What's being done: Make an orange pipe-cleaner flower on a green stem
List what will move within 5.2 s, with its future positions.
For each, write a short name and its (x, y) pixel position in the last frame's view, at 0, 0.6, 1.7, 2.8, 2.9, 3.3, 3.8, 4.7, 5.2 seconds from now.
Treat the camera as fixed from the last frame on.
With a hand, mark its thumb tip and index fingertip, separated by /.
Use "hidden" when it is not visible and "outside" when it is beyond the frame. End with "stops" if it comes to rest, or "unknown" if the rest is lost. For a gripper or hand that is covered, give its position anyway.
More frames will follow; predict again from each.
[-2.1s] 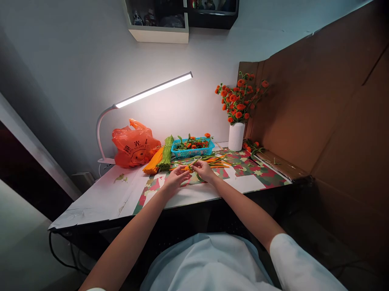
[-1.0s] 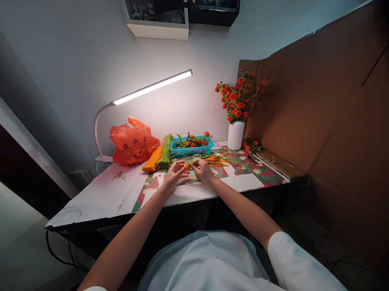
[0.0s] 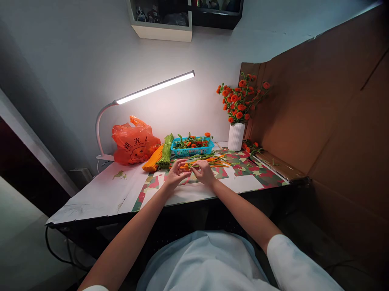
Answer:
orange pipe-cleaner flower with green stem: (186, 167) (186, 171) (186, 171) (187, 171) (187, 172) (189, 174) (189, 173) (191, 173) (191, 177)
left hand: (191, 172)/(188, 164) (187, 166)/(189, 171) (187, 166)/(185, 174) (194, 176)/(190, 169) (194, 174)/(191, 173) (191, 174)/(191, 176) (191, 174)/(191, 177) (191, 175)/(192, 176) (194, 176)/(189, 179)

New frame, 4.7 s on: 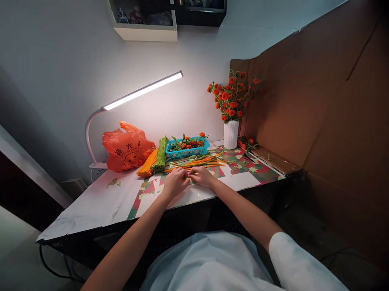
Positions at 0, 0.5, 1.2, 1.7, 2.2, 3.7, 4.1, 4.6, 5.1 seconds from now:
orange pipe-cleaner flower with green stem: (187, 175) (187, 179) (188, 178) (188, 174) hidden (190, 180) (186, 184) (186, 182) (187, 180)
left hand: (187, 178)/(187, 178) (189, 178)/(185, 182) (189, 174)/(191, 177) (193, 173)/(189, 175) (190, 169)/(190, 172) (194, 174)/(190, 178) (190, 178)/(188, 183) (193, 171)/(191, 173) (195, 178)/(193, 181)
right hand: (187, 177)/(188, 178) (188, 177)/(186, 177) (189, 174)/(189, 175) (189, 171)/(190, 174) (192, 168)/(194, 172) (190, 171)/(189, 169) (189, 177)/(189, 177) (190, 168)/(191, 170) (191, 174)/(189, 174)

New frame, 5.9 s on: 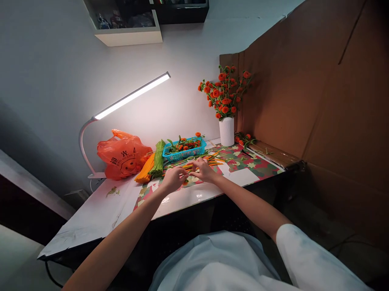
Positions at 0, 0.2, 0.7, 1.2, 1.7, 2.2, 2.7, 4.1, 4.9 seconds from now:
orange pipe-cleaner flower with green stem: (185, 181) (184, 181) (185, 186) (183, 182) (185, 185) (183, 183) (185, 172) (188, 185) (186, 184)
left hand: (190, 175)/(189, 179) (189, 174)/(188, 178) (190, 178)/(189, 183) (189, 176)/(186, 179) (190, 178)/(190, 184) (189, 175)/(188, 180) (182, 172)/(185, 177) (190, 178)/(192, 180) (191, 179)/(193, 181)
right hand: (187, 174)/(185, 168) (187, 173)/(186, 167) (189, 176)/(187, 178) (187, 174)/(187, 174) (188, 174)/(189, 177) (189, 177)/(189, 178) (185, 172)/(193, 175) stops

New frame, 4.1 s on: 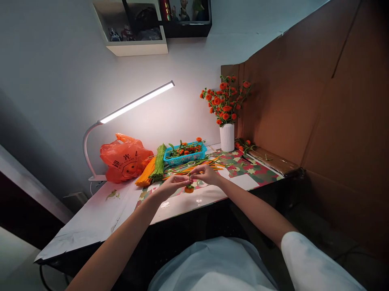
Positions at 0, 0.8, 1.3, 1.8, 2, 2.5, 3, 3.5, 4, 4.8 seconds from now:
orange pipe-cleaner flower with green stem: (189, 189) (187, 188) (182, 191) (185, 191) (185, 192) (185, 193) (184, 193) (187, 190) (195, 175) (189, 179)

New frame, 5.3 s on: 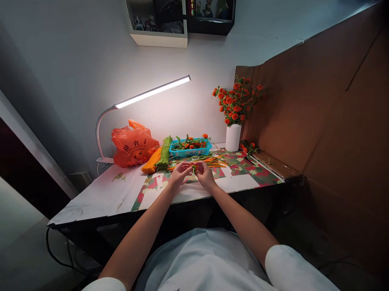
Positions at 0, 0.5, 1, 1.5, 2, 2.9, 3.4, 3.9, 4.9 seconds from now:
left hand: (193, 168)/(191, 166) (193, 170)/(193, 169) (193, 172)/(192, 173) (192, 171)/(192, 172) (194, 172)/(191, 172) (191, 170)/(191, 173) (194, 173)/(192, 178) (192, 175)/(194, 180) (192, 170)/(190, 167)
right hand: (193, 171)/(194, 166) (195, 171)/(192, 170) (195, 174)/(192, 175) (196, 173)/(193, 176) (197, 173)/(194, 175) (195, 170)/(195, 173) (197, 169)/(197, 172) (195, 170)/(199, 176) (197, 167)/(201, 174)

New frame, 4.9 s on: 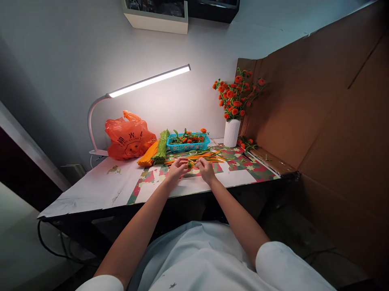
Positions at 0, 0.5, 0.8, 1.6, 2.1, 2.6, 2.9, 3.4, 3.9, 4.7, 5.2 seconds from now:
right hand: (195, 161)/(198, 168) (193, 165)/(192, 168) (193, 166)/(192, 168) (192, 166)/(192, 170) (192, 165)/(194, 172) (193, 165)/(194, 170) (193, 163)/(192, 168) (190, 168)/(189, 172) (191, 168)/(192, 173) (191, 168)/(190, 173) (191, 168)/(194, 174)

